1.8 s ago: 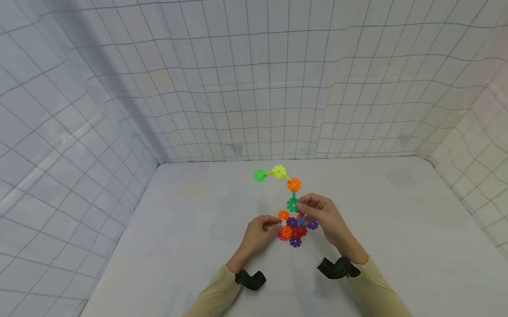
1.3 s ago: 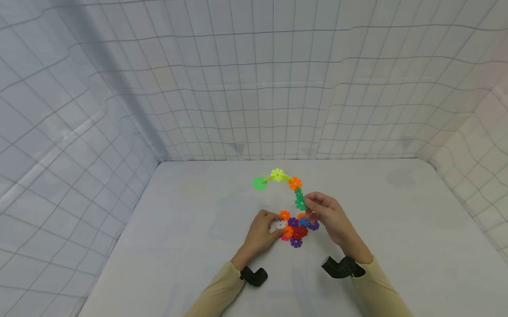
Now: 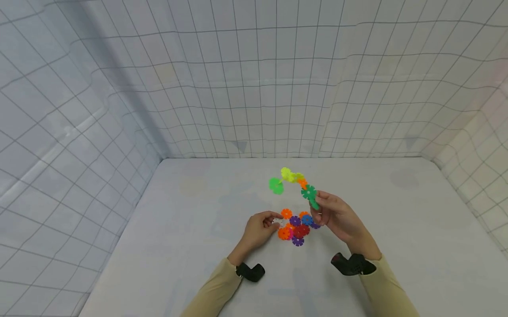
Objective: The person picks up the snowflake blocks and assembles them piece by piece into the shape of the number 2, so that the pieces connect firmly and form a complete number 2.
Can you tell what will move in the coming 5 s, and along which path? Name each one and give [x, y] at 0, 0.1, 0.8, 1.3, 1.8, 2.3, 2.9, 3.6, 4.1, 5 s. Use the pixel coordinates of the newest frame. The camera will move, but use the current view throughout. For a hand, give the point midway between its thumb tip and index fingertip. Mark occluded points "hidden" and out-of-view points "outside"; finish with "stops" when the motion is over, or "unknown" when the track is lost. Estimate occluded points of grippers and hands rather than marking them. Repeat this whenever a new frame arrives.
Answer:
curved chain of colorful snowflake blocks: [302, 183] [302, 182] [300, 180] [298, 181] [295, 184] [295, 187] [295, 189] [291, 186] [295, 181] [302, 179]
white snowflake block: [279, 222] [279, 222] [281, 218] [286, 216] [288, 214] [291, 216] [291, 217] [296, 213] [305, 209] [313, 209]
left hand: [273, 222] [272, 221] [272, 217] [278, 217] [278, 218] [280, 220] [280, 222] [285, 222] [279, 219] [280, 235]
right hand: [306, 200] [305, 200] [301, 198] [297, 202] [293, 205] [291, 208] [292, 211] [292, 204] [297, 199] [301, 195]

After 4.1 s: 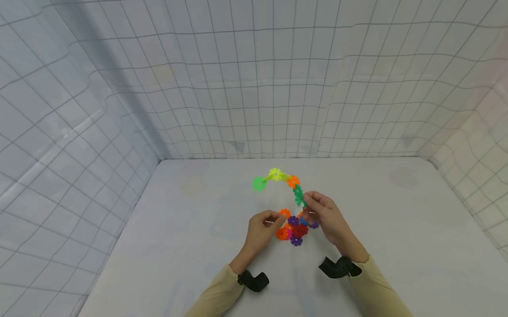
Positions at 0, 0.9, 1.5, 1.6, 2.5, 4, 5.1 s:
white snowflake block: [302, 209] [309, 208] [309, 209] [308, 209] [311, 208] [302, 214] [312, 210]
orange snowflake block: [283, 234] [282, 234] [282, 234] [282, 233] [278, 226] [277, 223] [281, 219]
left hand: [277, 219] [278, 235] [275, 231] [275, 232] [270, 222] stops

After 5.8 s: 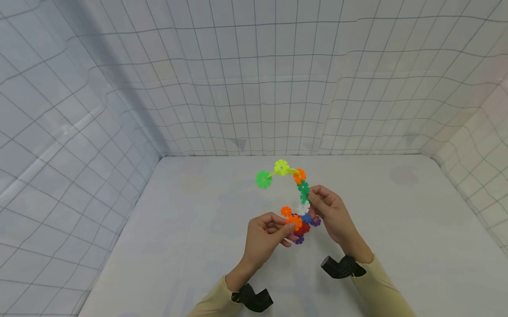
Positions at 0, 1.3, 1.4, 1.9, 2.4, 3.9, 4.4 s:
curved chain of colorful snowflake blocks: [299, 176] [295, 181] [294, 179] [286, 176] [285, 176] [307, 162] [305, 164]
white snowflake block: [303, 208] [297, 211] [297, 210] [292, 206] [290, 204] [307, 188] [302, 192]
orange snowflake block: [294, 223] [288, 222] [289, 220] [283, 215] [282, 213] [300, 197] [295, 200]
pink snowflake block: [287, 231] [287, 231] [287, 231] [287, 231] [287, 231] [286, 212] [286, 210]
left hand: [284, 226] [278, 221] [278, 219] [272, 214] [272, 213] [278, 213] [278, 214]
right hand: [300, 195] [292, 201] [292, 201] [289, 200] [280, 215] [296, 199] [291, 202]

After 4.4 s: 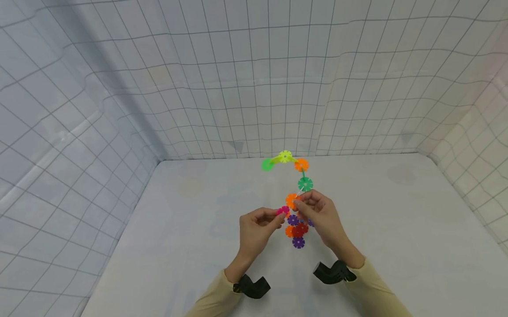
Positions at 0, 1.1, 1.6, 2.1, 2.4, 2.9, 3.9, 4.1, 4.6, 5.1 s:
curved chain of colorful snowflake blocks: [302, 165] [292, 168] [288, 165] [297, 159] [300, 156] [300, 155] [302, 155] [300, 155] [302, 156] [304, 157]
white snowflake block: [299, 193] [295, 196] [292, 193] [303, 186] [307, 184] [310, 184] [310, 182] [309, 183] [307, 185] [305, 187]
orange snowflake block: [292, 201] [290, 205] [287, 202] [298, 195] [301, 194] [303, 193] [305, 193] [303, 194] [301, 194] [298, 195]
pink snowflake block: [283, 210] [286, 215] [285, 214] [296, 207] [300, 207] [303, 206] [304, 205] [302, 206] [299, 206] [296, 206]
orange snowflake block: [290, 232] [290, 232] [290, 232] [290, 232] [289, 231] [288, 232] [288, 217] stops
left hand: [275, 215] [280, 220] [278, 220] [281, 226] [280, 228] [280, 232] [276, 221] stops
right hand: [288, 203] [286, 207] [282, 206] [292, 199] [297, 197] [300, 196] [301, 195] [300, 196] [298, 197] [295, 200]

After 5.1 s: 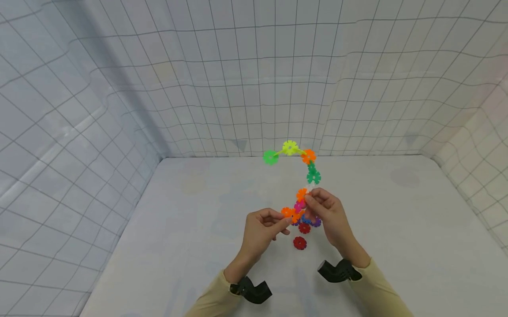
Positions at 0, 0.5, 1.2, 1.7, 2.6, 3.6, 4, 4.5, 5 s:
curved chain of colorful snowflake blocks: [309, 157] [311, 158] [317, 158] [311, 159] [293, 157] [312, 149] [310, 149] stops
white snowflake block: [309, 187] [310, 189] [311, 188] [308, 188] [297, 184] [315, 172] [314, 173] stops
orange snowflake block: [302, 195] [303, 197] [302, 195] [300, 195] [292, 193] [310, 179] [309, 180] stops
pink snowflake block: [299, 206] [300, 207] [298, 205] [297, 206] [289, 203] [307, 188] [306, 189] stops
orange snowflake block: [295, 217] [296, 216] [291, 213] [291, 213] [285, 212] [301, 198] stops
red snowflake block: [299, 243] [299, 243] [299, 243] [299, 243] [299, 243] [300, 242] [296, 241] [295, 235] [294, 220]
left hand: [280, 220] [281, 220] [278, 218] [278, 216] [274, 212] [293, 238] [289, 241] [284, 232] [282, 220]
right hand: [298, 200] [298, 201] [296, 201] [294, 202] [279, 217] [297, 199] [297, 199] [297, 198] [294, 201]

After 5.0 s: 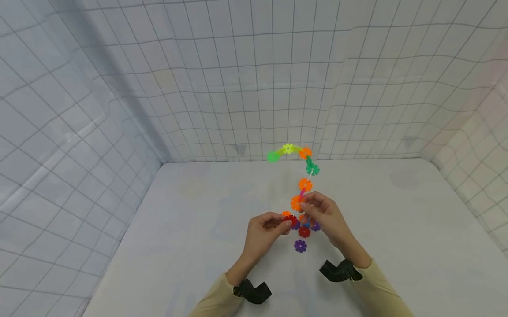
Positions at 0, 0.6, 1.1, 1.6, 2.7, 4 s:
curved chain of colorful snowflake blocks: [306, 153] [311, 159] [308, 158] [305, 160] [295, 155] [310, 147]
pink snowflake block: [302, 194] [300, 198] [299, 200] [296, 203] [297, 200] [310, 192]
red snowflake block: [291, 221] [290, 217] [289, 219] [289, 220] [294, 219] [302, 211]
left hand: [282, 223] [280, 221] [281, 223] [281, 224] [285, 227] [294, 244]
right hand: [293, 204] [291, 209] [290, 213] [288, 215] [287, 212] [299, 203]

